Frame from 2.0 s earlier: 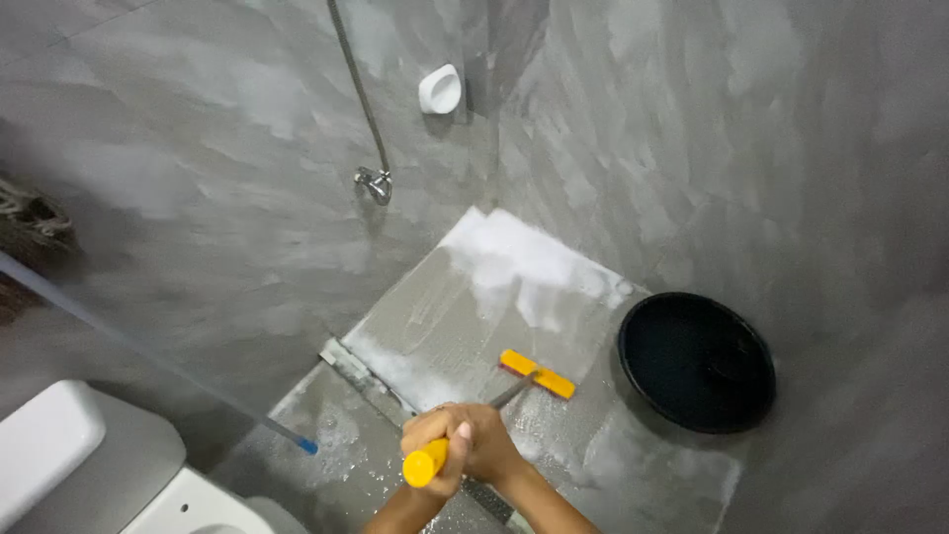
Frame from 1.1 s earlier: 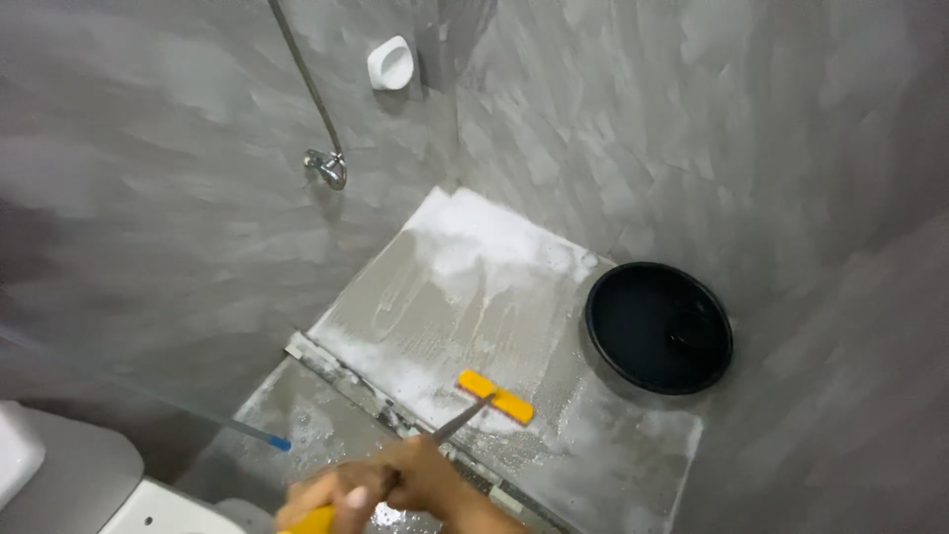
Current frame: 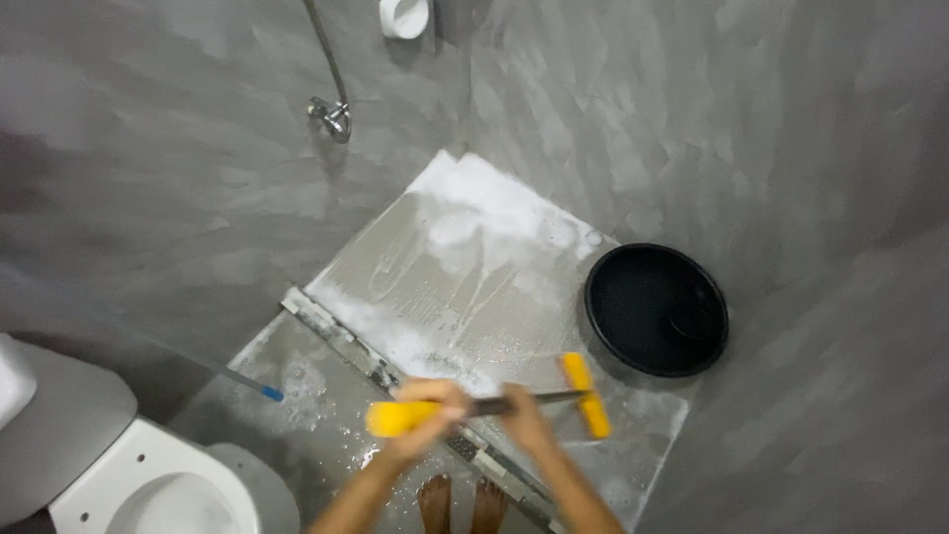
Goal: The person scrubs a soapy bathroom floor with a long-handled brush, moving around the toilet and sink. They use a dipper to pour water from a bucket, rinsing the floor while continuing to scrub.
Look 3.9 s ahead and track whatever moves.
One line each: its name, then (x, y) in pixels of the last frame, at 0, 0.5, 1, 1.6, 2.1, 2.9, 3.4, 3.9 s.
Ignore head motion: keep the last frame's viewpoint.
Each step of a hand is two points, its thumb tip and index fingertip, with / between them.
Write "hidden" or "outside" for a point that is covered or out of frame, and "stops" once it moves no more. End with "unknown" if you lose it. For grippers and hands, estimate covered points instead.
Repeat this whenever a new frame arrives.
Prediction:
long-handled yellow floor brush: (507, 403) (396, 418) (296, 405) (385, 511) outside outside outside outside
left hand: (464, 409)/(458, 424) (306, 395)/(294, 425) (201, 446)/(204, 478) outside outside outside outside outside
right hand: (498, 409)/(504, 385) (417, 420)/(414, 419) (316, 415)/(317, 402) (418, 486)/(404, 481) outside outside outside outside

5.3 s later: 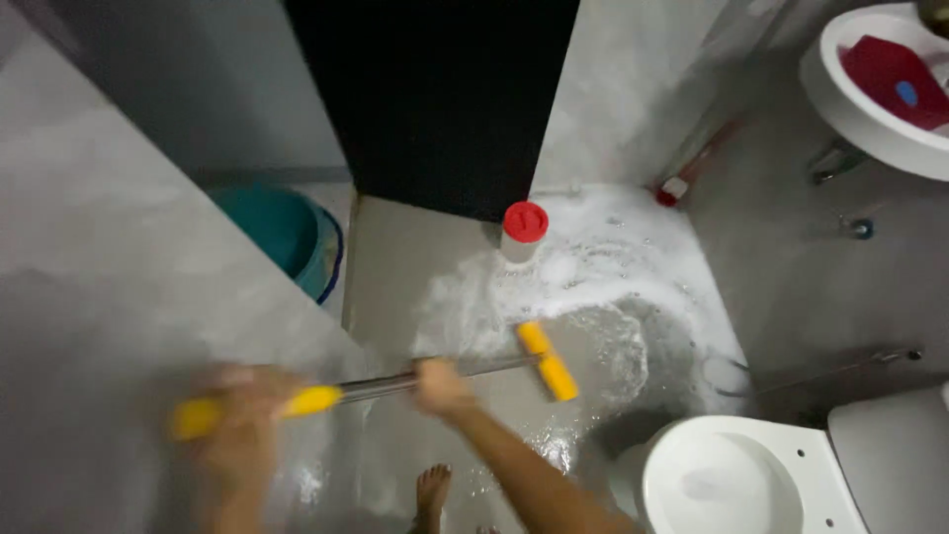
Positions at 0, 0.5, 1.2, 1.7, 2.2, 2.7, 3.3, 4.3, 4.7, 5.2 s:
long-handled yellow floor brush: (412, 381) (345, 398) (387, 399) (461, 415) (418, 445) (537, 489) outside outside outside outside
left hand: (251, 378)/(258, 406) (195, 391)/(206, 409) (263, 364)/(266, 367) (386, 421)/(381, 432) (308, 402)/(308, 405) outside outside outside outside outside
right hand: (417, 389)/(414, 380) (337, 410)/(334, 395) (389, 407)/(384, 387) (463, 405)/(462, 399) (412, 455)/(409, 436) (509, 478)/(521, 470) outside outside/(439, 515) (534, 529)/outside outside

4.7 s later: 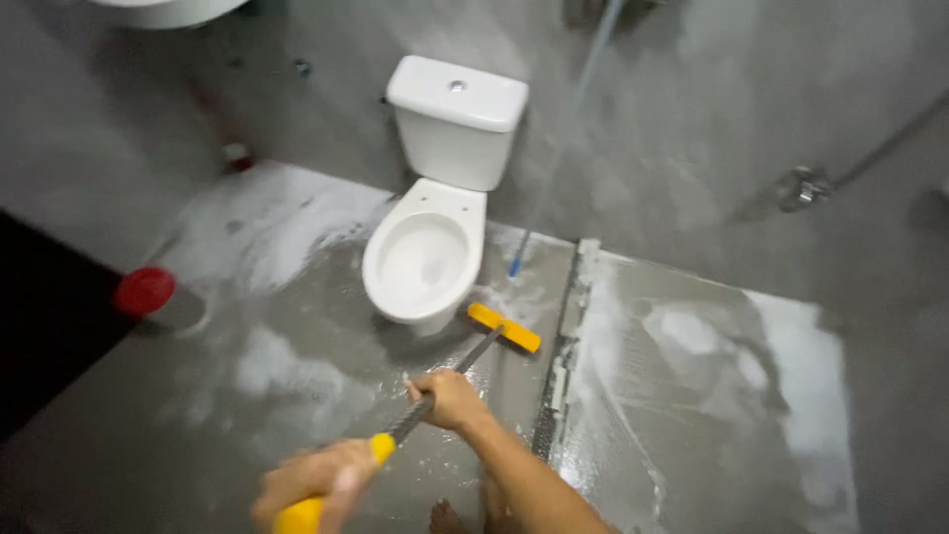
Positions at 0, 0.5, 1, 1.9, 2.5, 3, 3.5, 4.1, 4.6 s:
long-handled yellow floor brush: (430, 400) (557, 418) (635, 367) (602, 322) outside (663, 457) (655, 489) (692, 387) (724, 416)
left hand: (351, 473)/(346, 493) (510, 423)/(489, 425) (595, 408)/(590, 416) (550, 300)/(554, 309) (673, 455)/(650, 460) (708, 363)/(673, 365) (676, 393)/(646, 386) (642, 376)/(645, 355) (734, 422)/(715, 412)
right hand: (406, 385)/(419, 395) (531, 399)/(536, 416) (580, 387)/(594, 389) (548, 326)/(554, 333) (628, 515)/(627, 506) (613, 433)/(623, 422) (613, 465)/(622, 455) (640, 374)/(660, 371) outside

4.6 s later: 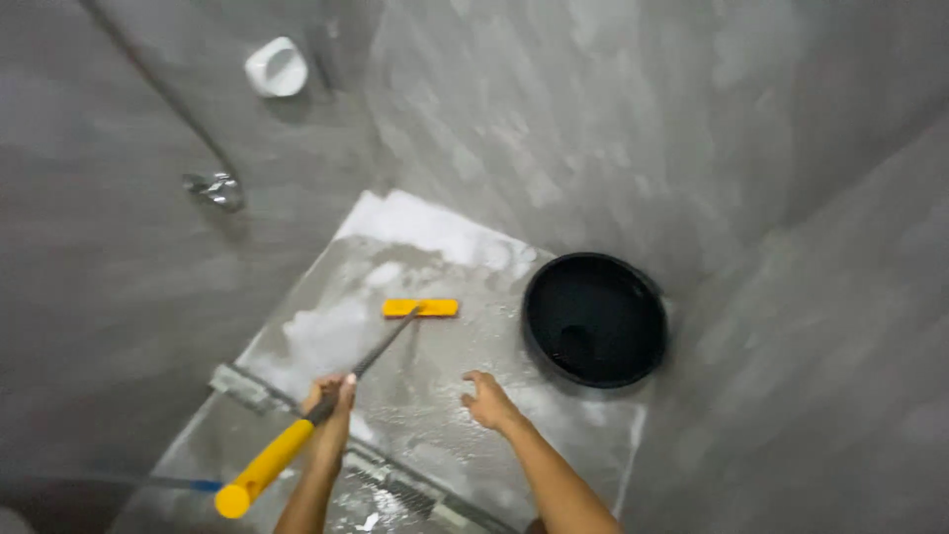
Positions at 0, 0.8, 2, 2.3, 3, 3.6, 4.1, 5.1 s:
long-handled yellow floor brush: (347, 381) (354, 384) (380, 363) (382, 377) (389, 382) (395, 377) (398, 381) (390, 389)
black plastic water dipper: (572, 347) (572, 347) (572, 347) (560, 329) (584, 324) (538, 317) (525, 301) (550, 315)
left hand: (351, 378)/(345, 385) (337, 369)/(356, 364) (390, 341)/(391, 341) (396, 350)/(399, 346) (400, 353)/(402, 349) (404, 353)/(404, 349) (406, 356)/(407, 352) (389, 376)/(389, 374)
right hand: (460, 396)/(464, 374) (565, 388)/(566, 383) (589, 355)/(606, 345) (588, 356)/(604, 344) (596, 347)/(602, 346) (551, 342)/(560, 350) (543, 327)/(549, 325) (584, 342)/(577, 362)

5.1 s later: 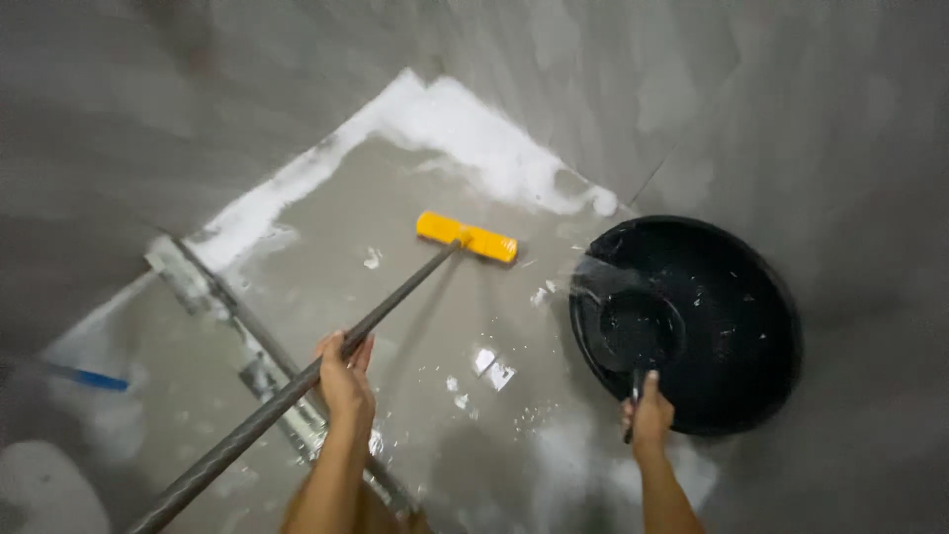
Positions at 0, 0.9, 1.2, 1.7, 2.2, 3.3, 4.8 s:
long-handled yellow floor brush: (329, 357) outside outside outside outside outside (40, 500)
black plastic water dipper: (638, 332) (501, 485) outside (299, 478) (76, 243) outside outside
left hand: (334, 337)/(336, 334) outside outside outside outside outside (103, 454)/(115, 463)
right hand: (653, 374)/(632, 399) outside outside outside outside/(68, 354) outside outside

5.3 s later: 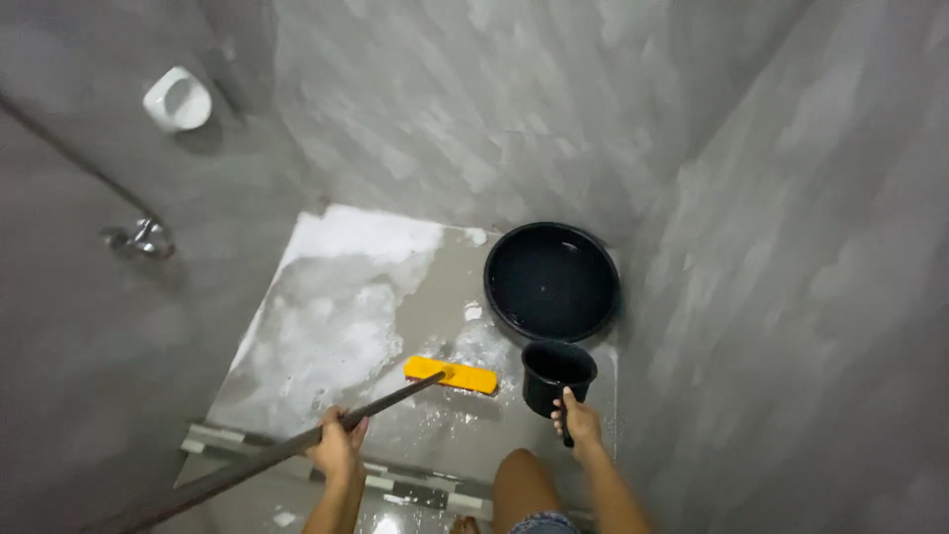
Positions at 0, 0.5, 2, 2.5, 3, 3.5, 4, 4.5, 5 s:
long-handled yellow floor brush: (319, 433) (353, 374) (382, 333) (392, 318) (372, 320) (389, 312) (383, 332) (371, 343) (382, 329)
black plastic water dipper: (558, 378) (561, 346) (568, 310) (566, 277) (635, 199) (636, 191) (592, 284) (604, 295) (546, 288)
left hand: (335, 407)/(335, 412) (363, 351)/(368, 356) (353, 339)/(359, 341) (374, 317)/(383, 321) (357, 314)/(363, 320) (383, 310)/(381, 311) (360, 338)/(357, 338) (355, 358)/(346, 356) (344, 331)/(357, 339)
right hand: (563, 384)/(552, 401) (558, 346)/(554, 363) (551, 327)/(562, 326) (573, 308)/(560, 320) (662, 238)/(666, 241) (656, 241)/(660, 239) (590, 286)/(588, 301) (584, 314)/(597, 323) (573, 309)/(560, 323)

